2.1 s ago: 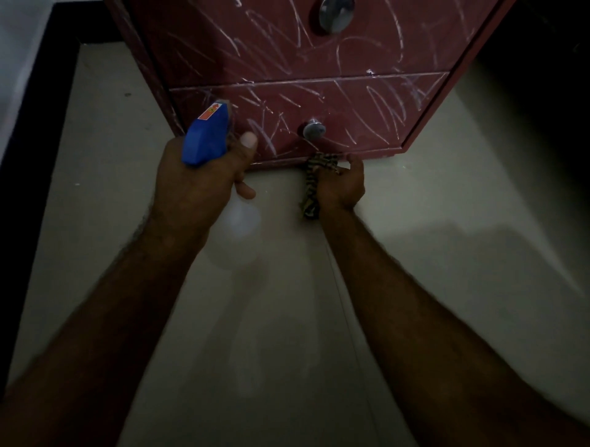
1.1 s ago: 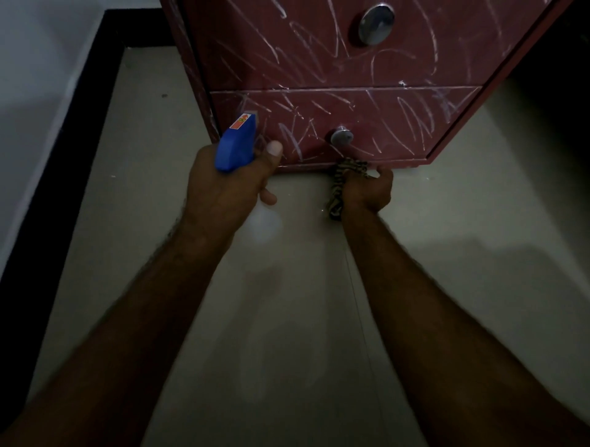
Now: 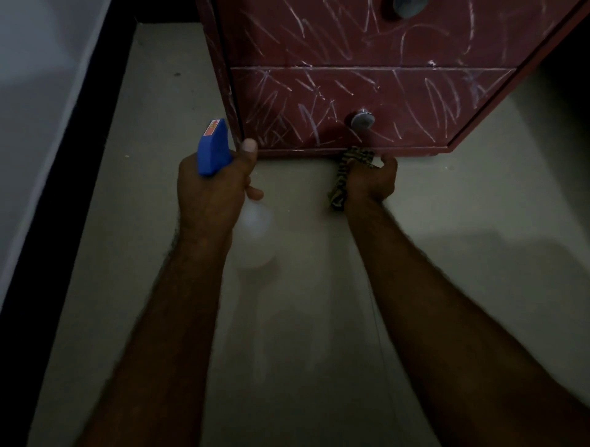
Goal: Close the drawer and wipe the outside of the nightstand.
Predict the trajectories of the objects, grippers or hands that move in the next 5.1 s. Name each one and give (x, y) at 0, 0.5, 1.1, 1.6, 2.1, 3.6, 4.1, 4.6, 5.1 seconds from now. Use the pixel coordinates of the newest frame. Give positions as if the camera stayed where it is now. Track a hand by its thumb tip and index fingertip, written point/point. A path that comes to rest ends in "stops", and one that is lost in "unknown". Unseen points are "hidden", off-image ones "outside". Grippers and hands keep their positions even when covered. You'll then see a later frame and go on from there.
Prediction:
spray bottle with blue nozzle: (214, 153) (202, 152) (196, 152) (191, 147) (197, 146) (186, 150) (181, 149) (181, 161) (191, 162)
striped cleaning cloth: (344, 173) (326, 173) (324, 180) (329, 181) (322, 173) (285, 178) (276, 179) (281, 185) (292, 180)
left hand: (248, 140)/(241, 161) (235, 139)/(229, 158) (232, 137)/(227, 157) (229, 133)/(223, 151) (232, 133)/(226, 150) (220, 137)/(215, 156) (214, 135)/(208, 156) (211, 146)/(202, 168) (218, 148)/(213, 168)
right hand: (354, 161)/(379, 154) (334, 160)/(356, 155) (338, 165)/(343, 165) (331, 165)/(337, 164) (335, 156)/(363, 156) (295, 155)/(329, 159) (287, 157)/(320, 158) (288, 174)/(296, 173) (297, 162)/(320, 167)

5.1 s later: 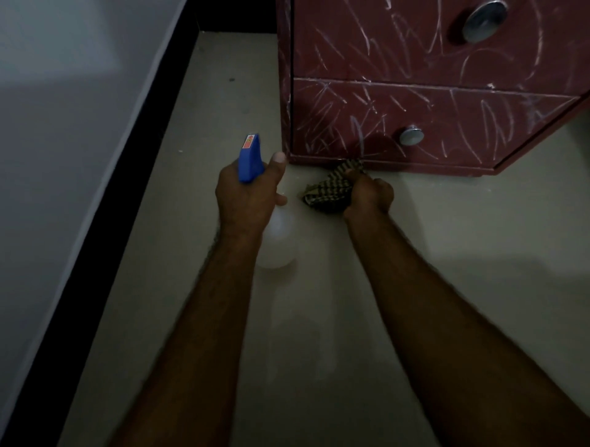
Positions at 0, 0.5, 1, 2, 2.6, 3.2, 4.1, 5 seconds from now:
spray bottle with blue nozzle: (250, 163) (233, 155) (228, 151) (218, 147) (218, 143) (213, 139) (218, 142) (212, 141)
striped cleaning cloth: (332, 188) (323, 181) (302, 180) (281, 179) (277, 170) (280, 175) (282, 175) (281, 166)
left hand: (277, 152)/(268, 171) (260, 143)/(253, 160) (256, 139)/(250, 157) (248, 135)/(241, 155) (248, 131)/(240, 150) (243, 127)/(236, 145) (245, 129)/(238, 152) (241, 127)/(234, 148)
right hand: (340, 172)/(361, 179) (339, 171)/(362, 176) (312, 169)/(336, 174) (285, 165)/(306, 166) (282, 152)/(299, 154) (284, 159)/(298, 159) (283, 160)/(298, 157) (284, 145)/(300, 145)

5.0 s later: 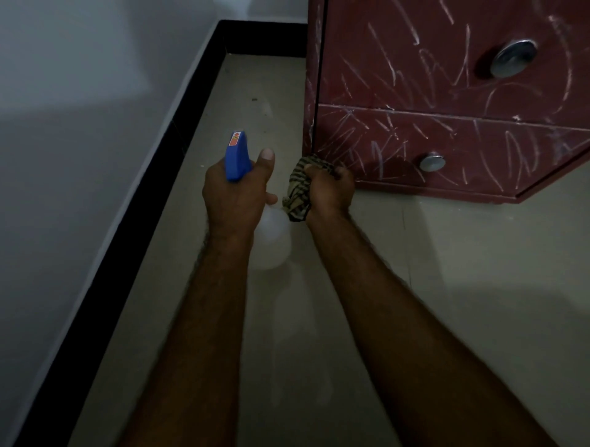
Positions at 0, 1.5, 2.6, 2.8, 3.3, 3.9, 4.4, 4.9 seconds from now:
spray bottle with blue nozzle: (237, 161) (229, 150) (220, 141) (218, 139) (217, 133) (210, 124) stops
striped cleaning cloth: (300, 185) (300, 170) (297, 144) (297, 153) (292, 133) (291, 102) (291, 80) (299, 77)
left hand: (266, 149)/(257, 168) (259, 137)/(251, 158) (252, 128)/(245, 151) (251, 126)/(244, 148) (252, 118)/(244, 141) (248, 107)/(241, 128) (247, 107)/(240, 128) (244, 105)/(235, 119)
right hand: (304, 166)/(319, 165) (306, 143)/(331, 148) (303, 121)/(330, 122) (303, 121)/(330, 123) (302, 104)/(330, 104) (303, 76)/(333, 78) (305, 51)/(340, 57) (312, 41)/(349, 46)

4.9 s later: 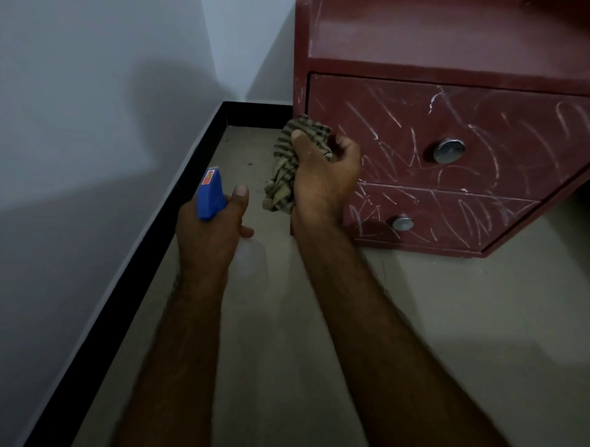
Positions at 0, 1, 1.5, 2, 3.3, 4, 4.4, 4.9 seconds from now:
spray bottle with blue nozzle: (210, 198) (209, 189) (209, 189) (208, 190) (234, 178) (287, 172) (310, 166) (334, 172)
striped cleaning cloth: (287, 160) (280, 129) (281, 116) (279, 111) (345, 211) (391, 200) (417, 194) (438, 200)
left hand: (242, 184)/(234, 196) (241, 176)/(233, 187) (242, 176)/(238, 191) (243, 176)/(239, 191) (270, 163)/(263, 178) (324, 164)/(313, 190) (346, 163)/(330, 180) (373, 172)/(354, 191)
right hand: (296, 137)/(326, 139) (292, 104)/(326, 103) (294, 88)/(331, 88) (293, 83)/(329, 84) (362, 188)/(339, 189) (410, 185)/(394, 175) (426, 187)/(424, 177) (450, 194)/(445, 187)

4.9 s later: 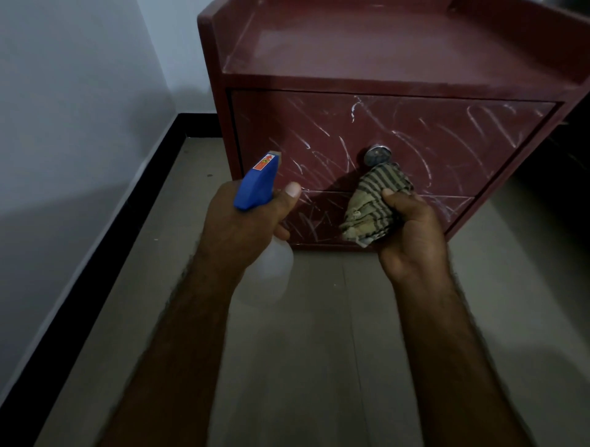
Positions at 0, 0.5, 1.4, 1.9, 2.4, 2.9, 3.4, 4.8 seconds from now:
spray bottle with blue nozzle: (257, 186) (283, 171) (237, 181) (221, 181) (206, 188) (183, 190) (171, 189) (162, 180)
striped cleaning cloth: (373, 204) (387, 208) (381, 125) (352, 124) (322, 117) (295, 110) (243, 107) (287, 139)
left hand: (294, 183)/(281, 203) (320, 171)/(299, 192) (279, 180)/(267, 175) (264, 179)/(257, 197) (243, 181)/(242, 201) (222, 182)/(219, 210) (212, 179)/(207, 197) (203, 171)/(201, 192)
right hand: (381, 198)/(382, 189) (394, 202)/(384, 191) (368, 127)/(427, 96) (347, 131)/(391, 94) (321, 120)/(365, 82) (294, 124)/(325, 72) (242, 120)/(269, 67) (278, 146)/(323, 109)

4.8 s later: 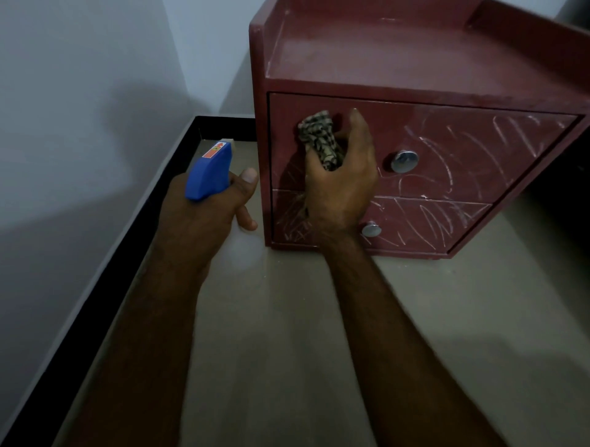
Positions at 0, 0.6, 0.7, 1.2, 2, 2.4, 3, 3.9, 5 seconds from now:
spray bottle with blue nozzle: (209, 175) (210, 180) (208, 180) (201, 176) (200, 180) (199, 177) (197, 177) (206, 174) (236, 181)
striped cleaning cloth: (321, 141) (289, 161) (289, 168) (290, 204) (274, 214) (275, 213) (288, 213) (307, 207) (333, 203)
left hand: (248, 168)/(244, 188) (248, 174)/(244, 194) (245, 174)/(242, 195) (240, 171)/(235, 188) (243, 175)/(231, 183) (243, 172)/(235, 179) (243, 171)/(241, 175) (251, 170)/(239, 175) (278, 177)/(284, 176)
right hand: (312, 148)/(357, 114) (287, 169)/(319, 136) (285, 172)/(316, 143) (288, 196)/(317, 180) (272, 200)/(290, 198) (277, 204)/(292, 205) (292, 200)/(308, 201) (311, 196)/(328, 198) (338, 196)/(356, 196)

